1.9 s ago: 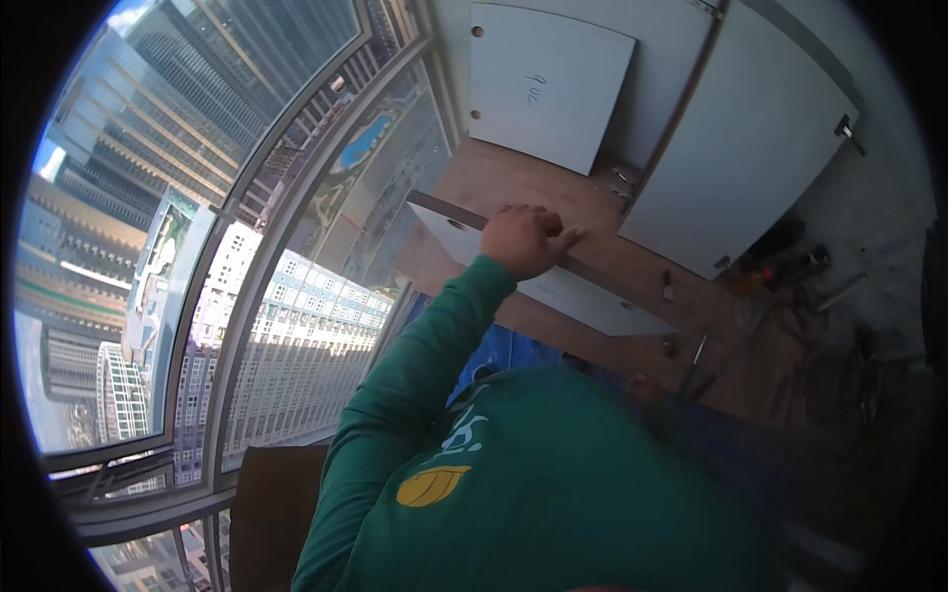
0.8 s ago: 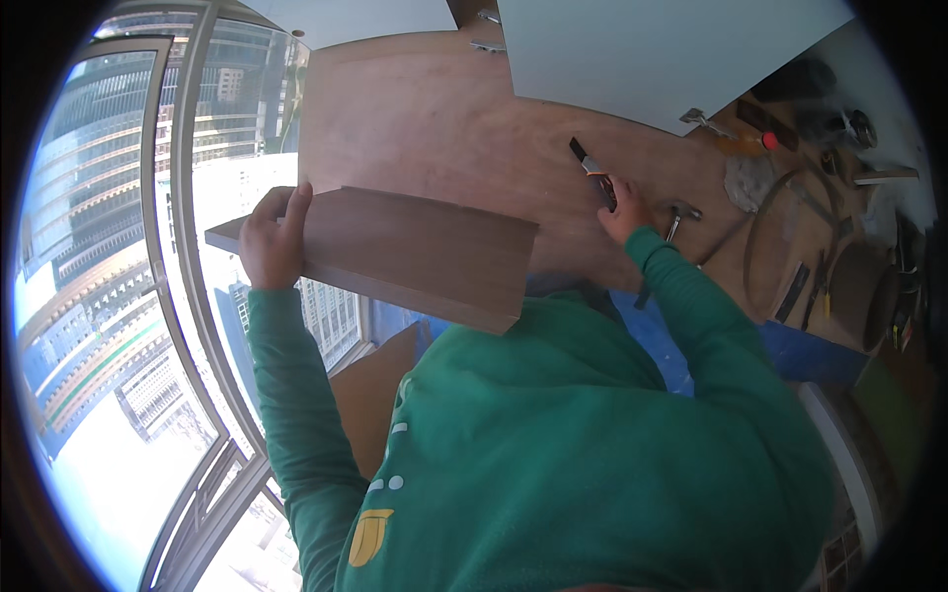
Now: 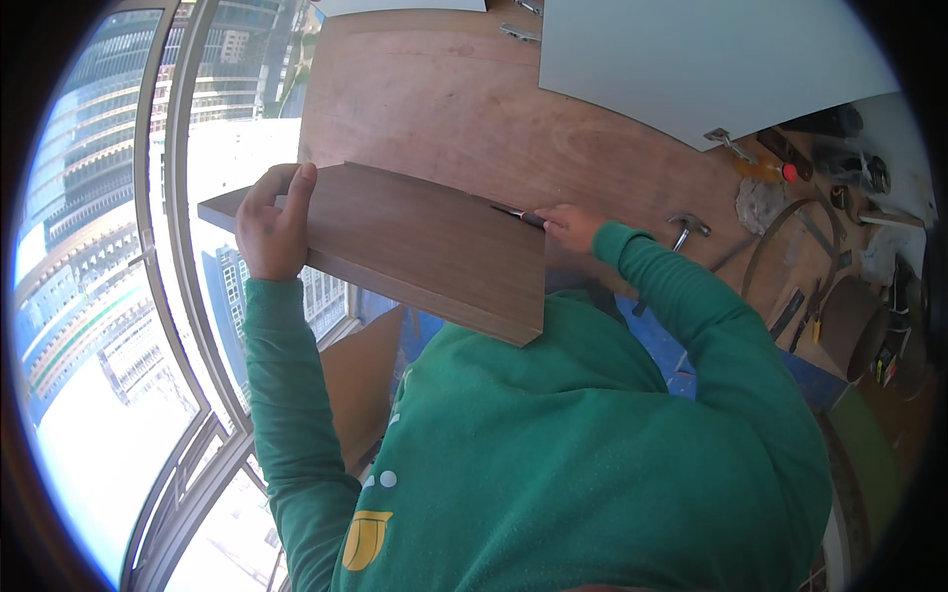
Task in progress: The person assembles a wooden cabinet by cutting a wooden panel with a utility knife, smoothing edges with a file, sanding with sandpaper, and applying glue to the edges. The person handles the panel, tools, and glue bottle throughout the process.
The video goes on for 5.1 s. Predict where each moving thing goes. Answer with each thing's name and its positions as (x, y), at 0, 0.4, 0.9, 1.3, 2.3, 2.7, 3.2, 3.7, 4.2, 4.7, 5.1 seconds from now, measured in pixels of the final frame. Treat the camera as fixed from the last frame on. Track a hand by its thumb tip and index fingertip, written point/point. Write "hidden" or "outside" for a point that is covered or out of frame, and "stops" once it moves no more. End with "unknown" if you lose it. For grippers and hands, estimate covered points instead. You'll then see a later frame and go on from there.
wood-grain cabinet panel: (407, 249) (409, 246) (409, 247) (410, 249) (366, 240) (369, 241) (385, 252) (398, 251) (391, 249) (372, 240) (356, 235)
black and orange utility knife: (529, 219) (522, 217) (572, 241) (572, 236) (354, 163) (354, 166) (408, 194) (475, 226) (443, 198) (362, 160) (348, 162)
left hand: (309, 166)/(303, 173) (308, 163)/(303, 171) (307, 165)/(302, 173) (306, 164)/(302, 171) (274, 168)/(289, 166) (277, 164)/(289, 164) (279, 164)/(287, 165) (273, 162)/(285, 162) (277, 168)/(287, 170) stops
right hand: (545, 226)/(537, 213) (542, 225)/(534, 212) (597, 250)/(585, 236) (601, 239)/(594, 230) (379, 169)/(388, 170) (378, 170)/(389, 170) (469, 194)/(471, 191) (583, 240)/(581, 236) (576, 225)/(580, 226) (384, 166)/(395, 165) (369, 167)/(387, 167)

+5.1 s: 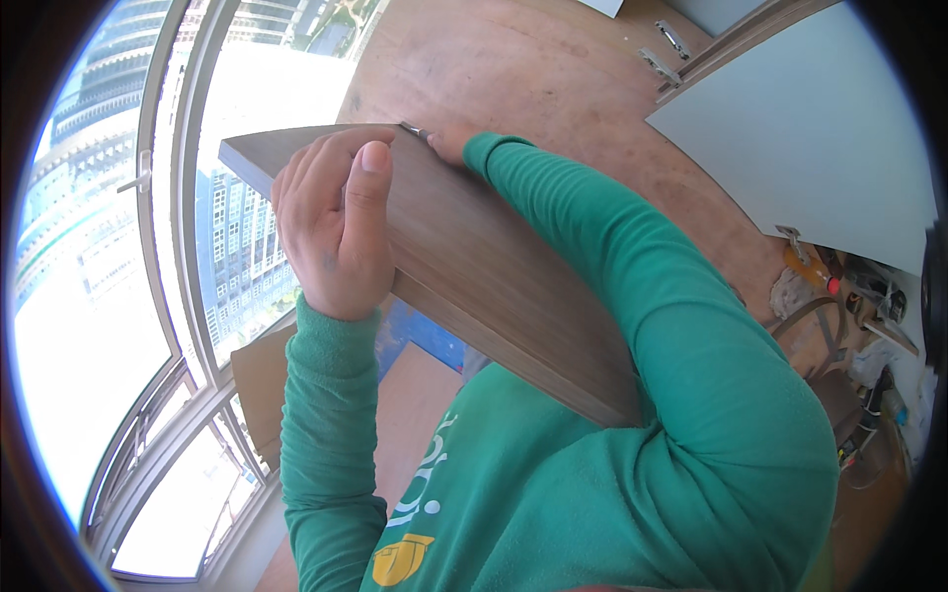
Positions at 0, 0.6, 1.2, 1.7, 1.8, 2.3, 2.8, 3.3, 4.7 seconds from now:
wood-grain cabinet panel: (474, 266) (483, 280) (503, 279) (487, 283) (485, 277) (482, 271) (476, 278) (475, 279) (465, 271)
black and orange utility knife: (419, 133) (513, 192) (639, 294) (547, 190) (497, 165) (421, 133) (478, 166) (634, 280) (424, 135)
right hand: (426, 138)/(442, 142) (522, 198)/(534, 203) (643, 301)/(646, 308) (554, 200)/(554, 202) (505, 172)/(502, 168) (427, 138)/(439, 139) (485, 172)/(491, 173) (640, 287)/(634, 279) (432, 139)/(446, 143)

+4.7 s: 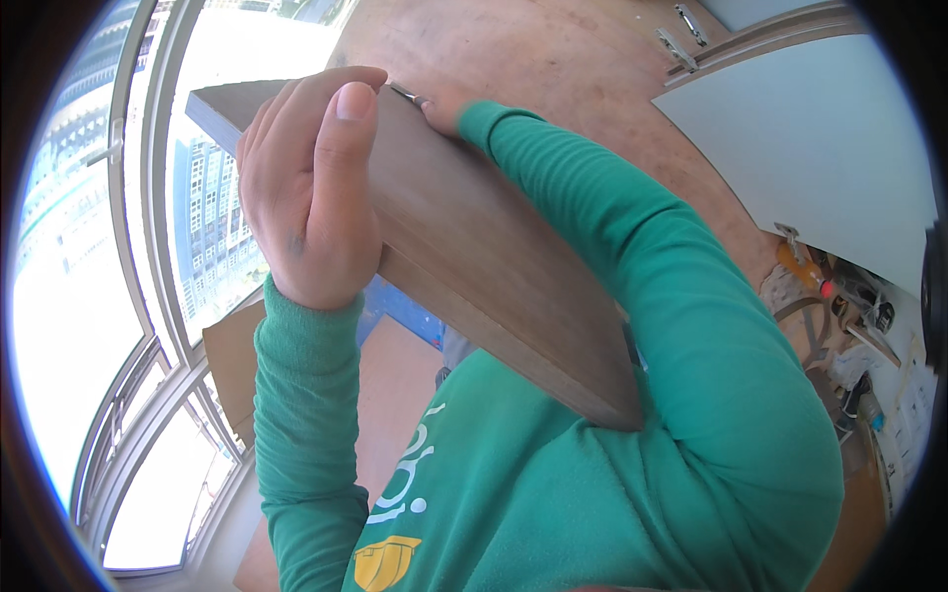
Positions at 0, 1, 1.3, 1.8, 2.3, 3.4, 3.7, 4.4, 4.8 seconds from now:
wood-grain cabinet panel: (467, 252) (472, 239) (471, 236) (462, 238) (461, 254) (485, 258) (481, 261) (455, 259) (450, 256)
black and orange utility knife: (412, 99) (440, 106) (406, 93) (417, 100) (525, 179) (627, 273) (628, 220) (415, 98) (410, 97)
left hand: (344, 88)/(367, 80) (344, 89)/(363, 85) (346, 87)/(368, 84) (355, 86)/(370, 81) (356, 83)/(371, 82) (360, 81)/(369, 80) (333, 85)/(360, 69) (315, 125)/(345, 101) (325, 112)/(348, 93)
right hand: (420, 104)/(435, 109) (443, 108)/(453, 118) (410, 94)/(419, 100) (422, 103)/(436, 110) (532, 183)/(543, 196) (632, 281)/(636, 292) (625, 231)/(626, 238) (423, 105)/(428, 106) (415, 101)/(426, 106)

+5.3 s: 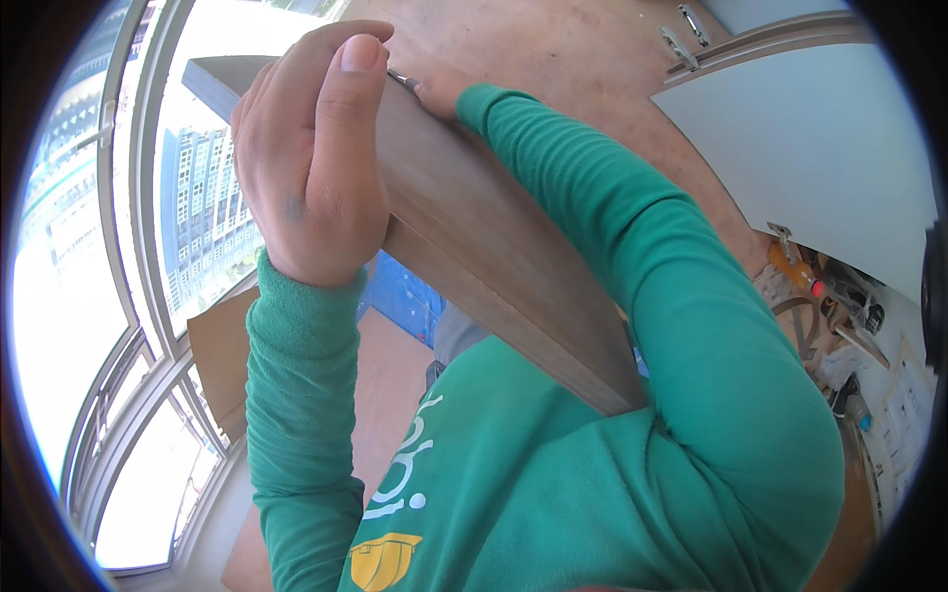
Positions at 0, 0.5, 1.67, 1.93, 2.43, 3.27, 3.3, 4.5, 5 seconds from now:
wood-grain cabinet panel: (474, 237) (475, 233) (488, 258) (497, 249) (494, 247) (474, 239) (471, 237) (471, 221) (468, 226)
black and orange utility knife: (407, 83) (481, 136) (575, 187) (545, 165) (552, 156) (406, 90) (405, 89) (406, 84) (451, 107)
left hand: (358, 41)/(373, 35) (359, 36)/(374, 32) (349, 62)/(363, 55) (357, 46)/(370, 41) (354, 50)/(369, 43) (340, 83)/(360, 63) (341, 81)/(360, 62) (338, 64)/(366, 55) (340, 70)/(366, 60)
right hand: (415, 89)/(428, 94) (490, 146)/(501, 151) (572, 206)/(574, 196) (550, 184)/(544, 169) (558, 174)/(551, 157) (413, 101)/(420, 101) (412, 98)/(420, 100) (411, 89)/(421, 97) (457, 116)/(465, 117)

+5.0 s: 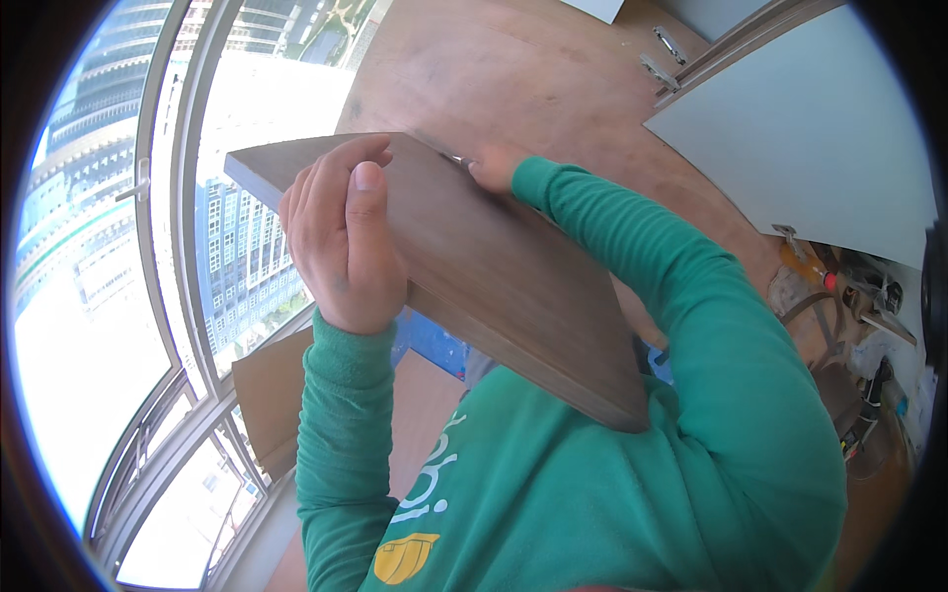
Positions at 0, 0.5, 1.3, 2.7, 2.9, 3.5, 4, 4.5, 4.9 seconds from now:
wood-grain cabinet panel: (474, 274) (492, 297) (496, 292) (461, 289) (475, 300) (478, 296) (480, 297) (462, 312) (417, 329)
black and orange utility knife: (462, 161) (593, 154) (670, 192) stops
thin strip of edge banding: hidden (608, 169) (585, 142) hidden (663, 372) stops
left hand: (361, 163)/(379, 146) (351, 189)/(363, 167) (356, 170)/(364, 155) (482, 287)/(467, 249) (464, 276)/(451, 241) (465, 274)/(451, 236) (458, 278)/(443, 249) (447, 298)/(433, 273) (415, 363)/(401, 340)
right hand: (470, 167)/(478, 166) (593, 165)/(590, 140) (602, 216)/(613, 213) (540, 420)/(536, 424) (527, 427)/(521, 433) (481, 436)/(477, 438) (633, 396)/(649, 407) (558, 367)/(561, 360) (581, 357)/(579, 346)

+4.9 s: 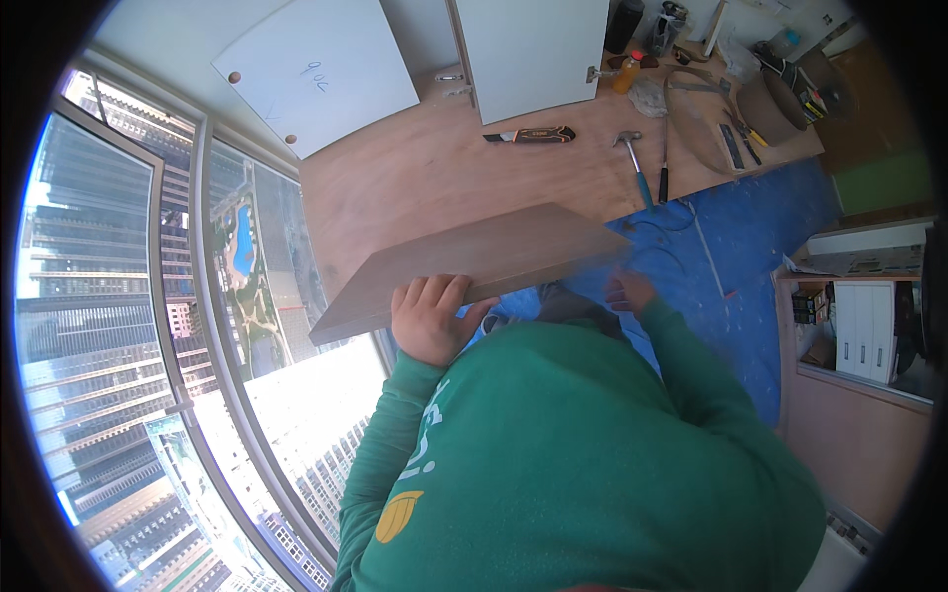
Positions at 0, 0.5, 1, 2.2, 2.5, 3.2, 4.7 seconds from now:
wood-grain cabinet panel: (467, 263) (463, 260) (453, 231) (433, 199) (436, 202) (453, 219) (475, 189)
left hand: (491, 300)/(464, 281) (491, 292)/(469, 268) (431, 241)/(395, 222) (287, 219)/(285, 210) (282, 231)/(293, 221) (275, 253)/(272, 248) (437, 178)/(414, 156)
right hand: (615, 273)/(608, 275) (582, 187)/(575, 205) (569, 160)/(562, 175) (571, 189)/(564, 176) (572, 199)/(567, 189) (550, 219)/(539, 209) (545, 194)/(535, 200)

